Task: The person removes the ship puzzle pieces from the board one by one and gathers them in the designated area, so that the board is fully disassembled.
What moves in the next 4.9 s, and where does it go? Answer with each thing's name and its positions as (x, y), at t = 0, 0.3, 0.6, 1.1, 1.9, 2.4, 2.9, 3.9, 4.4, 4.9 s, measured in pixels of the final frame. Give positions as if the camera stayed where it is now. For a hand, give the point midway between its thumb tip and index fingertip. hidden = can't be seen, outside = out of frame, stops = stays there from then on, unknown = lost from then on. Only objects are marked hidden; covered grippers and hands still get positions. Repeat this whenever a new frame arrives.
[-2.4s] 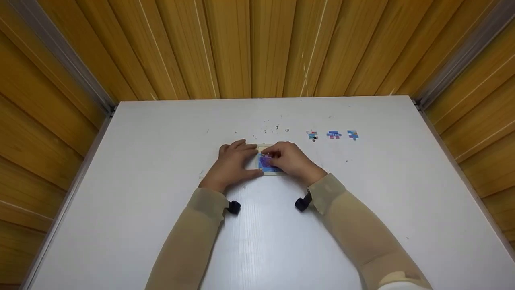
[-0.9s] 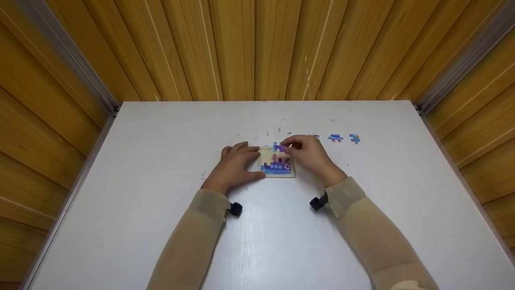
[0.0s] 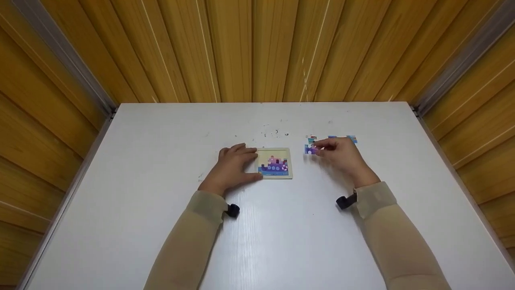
right hand: (318, 153) (320, 157) (323, 158) (325, 159) (324, 157) (301, 149) (281, 154) (277, 163) stops

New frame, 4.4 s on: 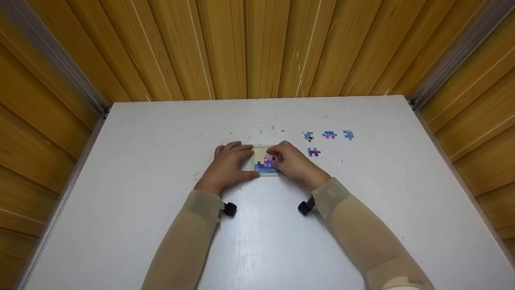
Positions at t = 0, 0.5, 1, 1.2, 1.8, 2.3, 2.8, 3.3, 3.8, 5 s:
pink puzzle piece: (270, 159) (270, 158) (270, 159) (270, 159) (272, 153) (297, 139) (326, 138) (332, 140) (333, 142) (334, 151)
right hand: (273, 160) (273, 160) (273, 160) (273, 159) (277, 153) (305, 144) (332, 143) (340, 144) (341, 146) (342, 154)

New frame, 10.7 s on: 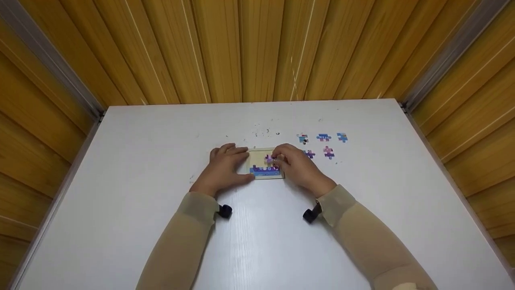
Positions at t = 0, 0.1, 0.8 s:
dark purple and white puzzle piece: (271, 160) (271, 158) (286, 154)
right hand: (277, 163) (276, 162) (295, 160)

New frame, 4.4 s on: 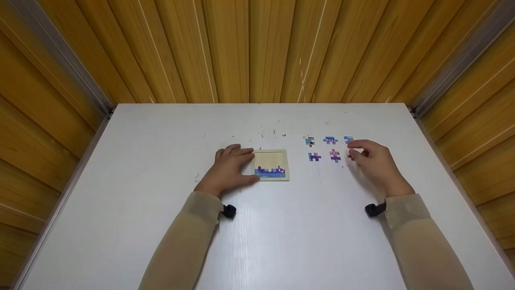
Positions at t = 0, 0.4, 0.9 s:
right hand: (352, 151) (332, 145) (306, 137)

